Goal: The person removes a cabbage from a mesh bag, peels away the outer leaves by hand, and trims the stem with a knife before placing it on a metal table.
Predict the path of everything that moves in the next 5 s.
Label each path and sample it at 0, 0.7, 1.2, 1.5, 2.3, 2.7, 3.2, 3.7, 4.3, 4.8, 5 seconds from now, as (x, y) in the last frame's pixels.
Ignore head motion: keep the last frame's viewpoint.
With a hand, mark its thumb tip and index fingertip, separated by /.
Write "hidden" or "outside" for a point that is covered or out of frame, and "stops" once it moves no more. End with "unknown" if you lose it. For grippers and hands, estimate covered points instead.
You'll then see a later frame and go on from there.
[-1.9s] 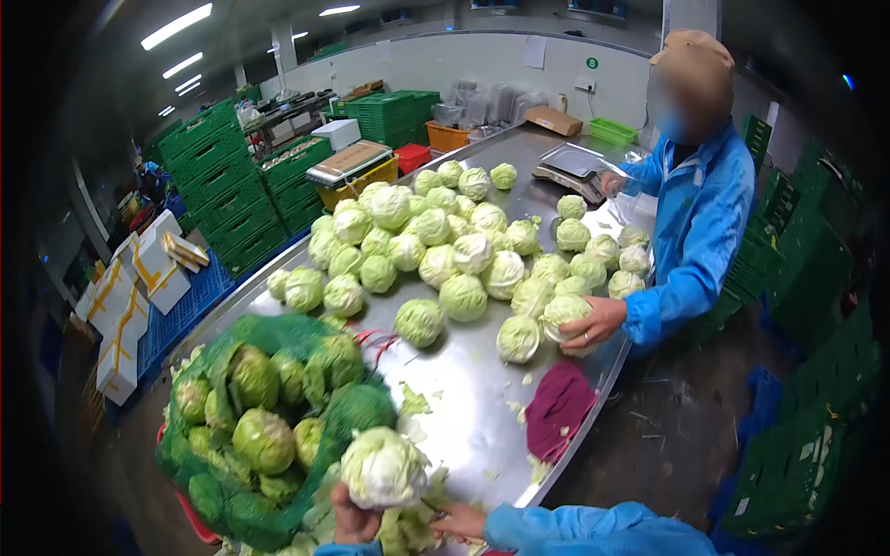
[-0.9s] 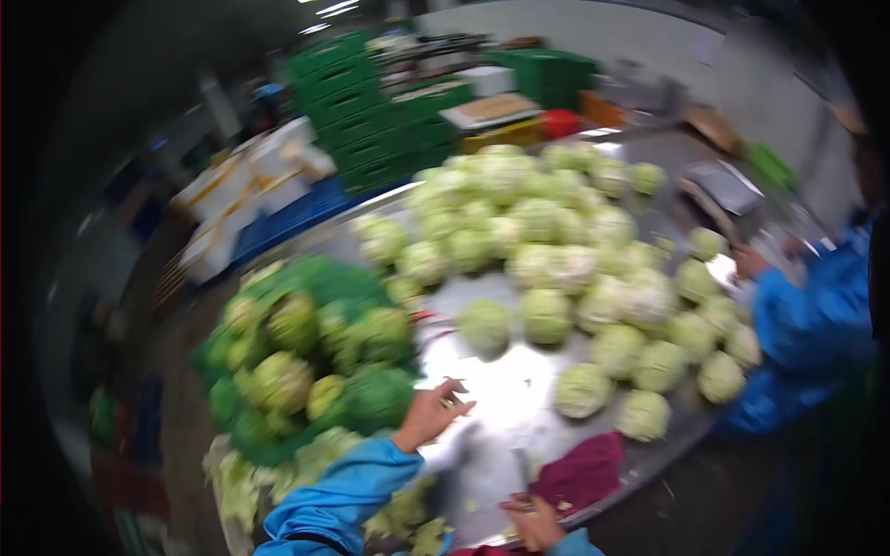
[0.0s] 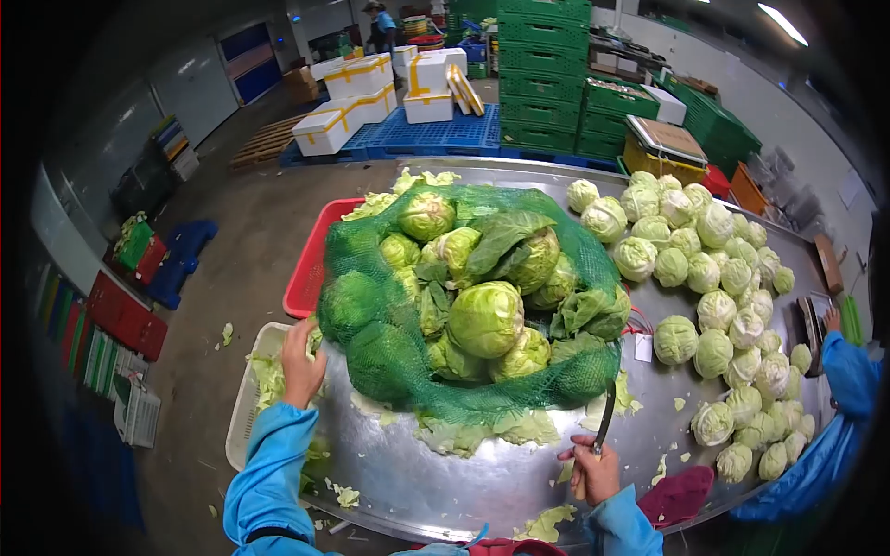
large green cabbage: (485, 318) (477, 397) (471, 497) (474, 497) (459, 502) (469, 492) (468, 495) (483, 494) (489, 501) (495, 500) (480, 496)
curved knife: (601, 438) (544, 411) (518, 501) (508, 508) (492, 488) (510, 460) (554, 469) (521, 466) (531, 461) (539, 458) (550, 471)
bunch of loose cabbage leaves: (289, 373) (291, 461) stops
left hand: (322, 348)/(315, 321) (488, 434)/(449, 361) (482, 509)/(446, 478) (490, 512)/(447, 479) (463, 508)/(432, 488) (465, 497)/(441, 475) (466, 510)/(437, 478) (492, 510)/(458, 474) (496, 509)/(464, 485) (498, 511)/(467, 479) (481, 510)/(451, 478)
right hand: (575, 448)/(573, 441) (522, 443)/(535, 394) (513, 517)/(519, 500) (511, 526)/(521, 518) (496, 503)/(492, 493) (509, 478)/(507, 459) (556, 484)/(568, 462) (515, 480)/(518, 465) (529, 502)/(541, 471) (546, 466)/(544, 456) (551, 482)/(557, 462)

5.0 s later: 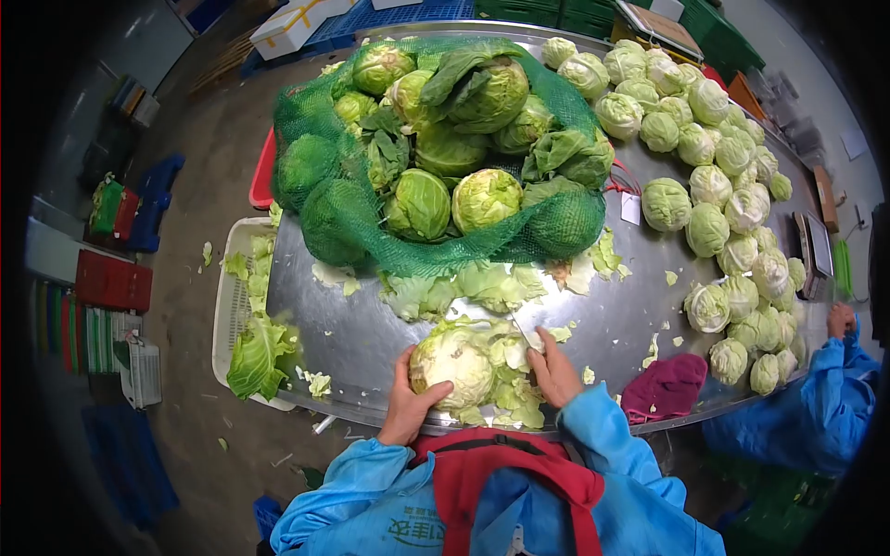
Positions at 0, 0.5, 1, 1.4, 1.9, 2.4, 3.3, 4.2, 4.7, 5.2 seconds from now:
curved knife: (530, 338) (519, 335) (507, 332) (540, 340) (481, 359) (502, 352) (537, 339) (498, 307) (510, 356) (518, 333)
left hand: (451, 384)/(419, 348) (465, 385)/(437, 339) (452, 398)/(421, 339) (470, 386)/(425, 329) (473, 382)/(439, 345) (463, 378)/(442, 337) (458, 385)/(410, 343) (449, 379)/(403, 324) (450, 392)/(400, 343) (455, 405)/(400, 352)
right hand: (531, 352)/(537, 328) (494, 341)/(492, 318) (491, 359)/(501, 332) (520, 345)/(542, 311) (489, 370)/(486, 334) (502, 366)/(502, 336) (537, 350)/(556, 321) (503, 328)/(502, 315) (498, 356)/(517, 319) (505, 349)/(511, 338)

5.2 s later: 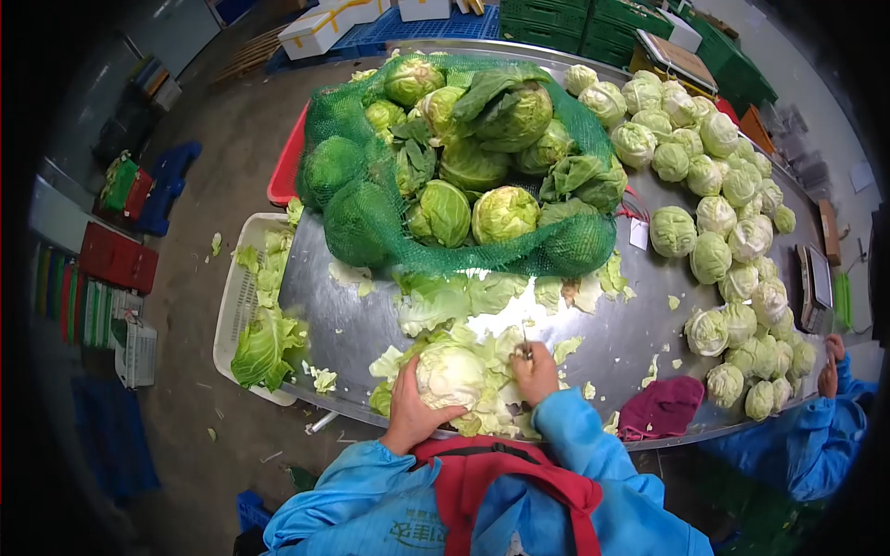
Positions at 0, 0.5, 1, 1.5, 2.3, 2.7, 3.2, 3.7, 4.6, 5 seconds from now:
large green cabbage: (449, 377) (470, 382) (467, 382) (456, 388) (453, 391) (439, 376) (470, 380) (481, 356) (476, 366) (455, 380)
curved knife: (526, 345) (504, 346) (509, 339) hidden hidden (521, 336) (538, 344) (497, 367) (542, 323) (558, 351)
left hand: (462, 408)/(412, 353) (485, 415)/(459, 349) (471, 417)/(463, 351) (465, 422)/(446, 359) (468, 429)/(454, 364) (448, 397)/(421, 350) (471, 413)/(451, 350) (493, 384)/(459, 325) (480, 394)/(448, 338) (462, 387)/(437, 352)
right hand: (512, 359)/(519, 349) (488, 360)/(494, 348) (489, 352)/(500, 345) (466, 373)/(487, 346) (467, 365)/(490, 338) (495, 361)/(520, 321) (524, 362)/(528, 350) (506, 384)/(518, 348) (544, 337)/(536, 333) (545, 357)/(568, 333)

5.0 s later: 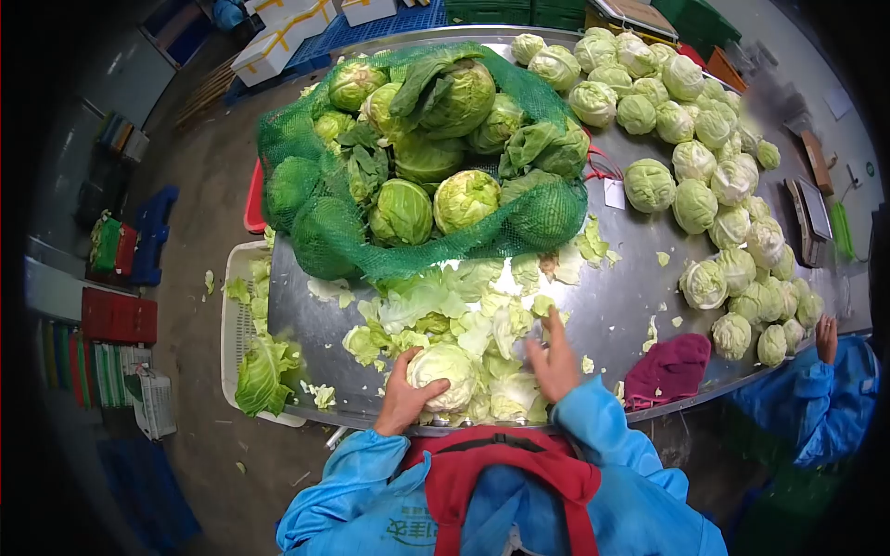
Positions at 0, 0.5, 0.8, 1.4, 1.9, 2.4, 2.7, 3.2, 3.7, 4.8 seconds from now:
large green cabbage: (442, 377) (448, 376) (436, 376) (449, 364) (440, 382) (448, 386) (444, 391) (418, 371) (431, 378) (446, 364)
curved knife: (542, 331) (484, 346) (487, 347) (491, 335) (503, 327) (472, 343) (460, 346) (435, 353) (533, 310) (466, 378)
left hand: (448, 383)/(421, 351) (467, 392)/(435, 346) (451, 392)/(421, 351) (456, 373)/(427, 340) (446, 403)/(420, 359) (460, 411)/(435, 356) (465, 419)/(435, 358) (375, 361)/(408, 341) (382, 369)/(432, 355) (411, 351)/(440, 350)
right hand: (528, 340)/(550, 310) (473, 366)/(487, 343) (470, 379)/(486, 350) (471, 359)/(488, 343) (492, 347)/(504, 337) (454, 354)/(461, 345) (458, 341)/(464, 335) (435, 390)/(437, 333) (518, 322)/(525, 309) (484, 398)/(490, 385)

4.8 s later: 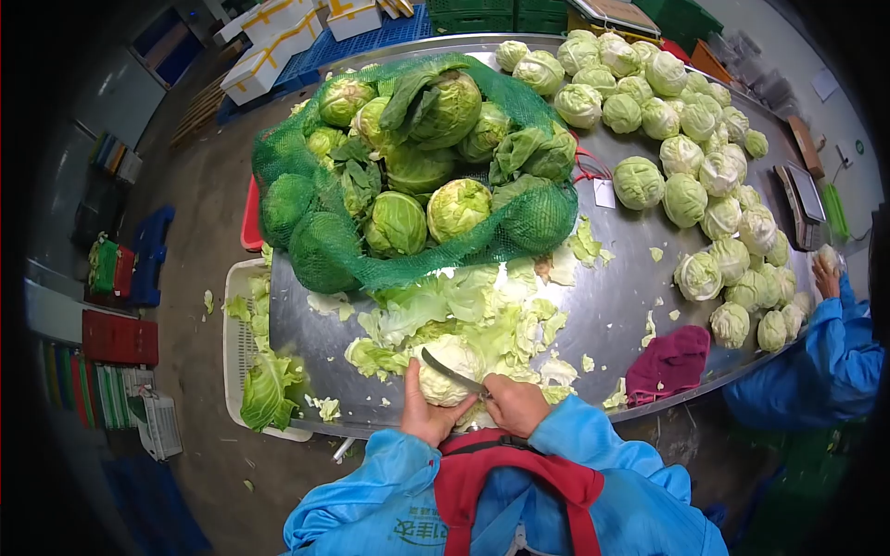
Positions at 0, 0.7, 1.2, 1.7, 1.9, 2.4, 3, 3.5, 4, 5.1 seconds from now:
large green cabbage: (448, 370) (447, 373) (458, 384) (467, 366) (465, 353) (460, 352) (432, 355) (439, 363) (553, 327) (758, 230)
curved knife: (467, 382) (508, 328) (516, 335) (526, 343) (522, 351) (527, 316) (593, 290) (556, 327) (614, 338) hidden
pile of pale peeled cabbage leaves: (464, 328) (464, 328) (464, 328) (464, 328) (464, 328) (464, 328) (464, 328) (464, 328) (464, 328) (388, 357)
left hand: (412, 359)/(441, 357) (413, 360)/(440, 358) (428, 375)/(444, 356) (425, 352)/(484, 348) (438, 355)/(478, 334) (432, 362)/(460, 328) (425, 337)/(472, 327) (480, 360)/(486, 337) (586, 298)/(577, 293) (474, 353)/(461, 323)
right hand: (486, 401)/(492, 388) (502, 358)/(508, 356) (515, 335)/(512, 313) (514, 372)/(524, 321) (530, 380)/(543, 332) (536, 340)/(542, 306) (587, 315)/(594, 292) (532, 356)/(523, 333) (619, 337)/(592, 331) (774, 287)/(777, 286)

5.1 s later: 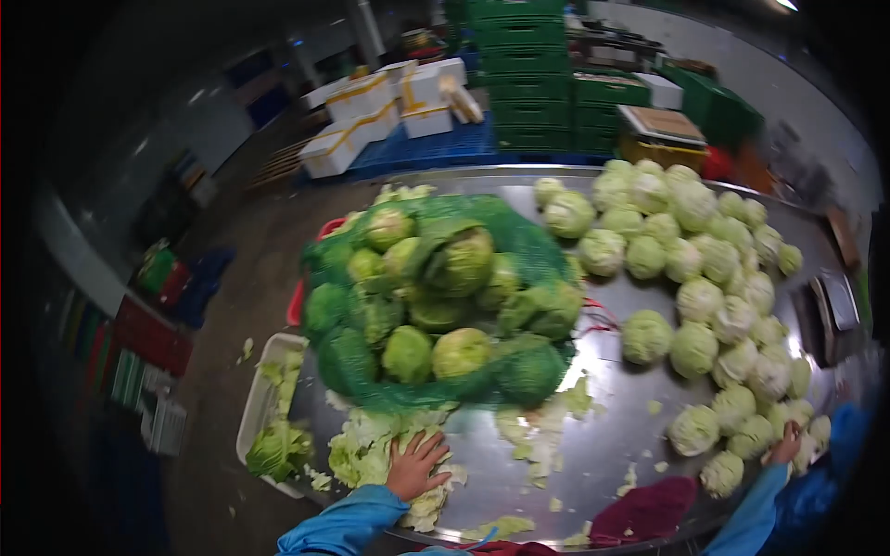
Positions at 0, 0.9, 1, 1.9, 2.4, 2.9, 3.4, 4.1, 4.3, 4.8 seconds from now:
yellow-green cabbage: (463, 354) (455, 354) (456, 357) (462, 452) (420, 484) (425, 489) (415, 490) (431, 488) (434, 487) (427, 490)
curved knife: hidden (478, 342) (477, 344) (518, 461) (485, 491) (448, 503) (461, 489) (459, 484) (474, 484) (434, 483)
pile of pale peeled cabbage leaves: (389, 456) (303, 379) stops
left hand: (451, 476)/(446, 449) (286, 364)/(285, 354) (308, 356)/(308, 345) (443, 494)/(434, 462) (410, 507)/(402, 462) (428, 502)/(404, 470) (402, 504)/(390, 468) (425, 495)/(419, 461) stops
right hand: (787, 423)/(792, 420) (465, 349)/(479, 336) (464, 358)/(480, 339) (489, 467)/(498, 457) (470, 509)/(484, 500) (448, 522)/(461, 516) (456, 504)/(467, 495) (446, 491)/(459, 470) (461, 487)/(470, 479) (435, 496)/(447, 466)

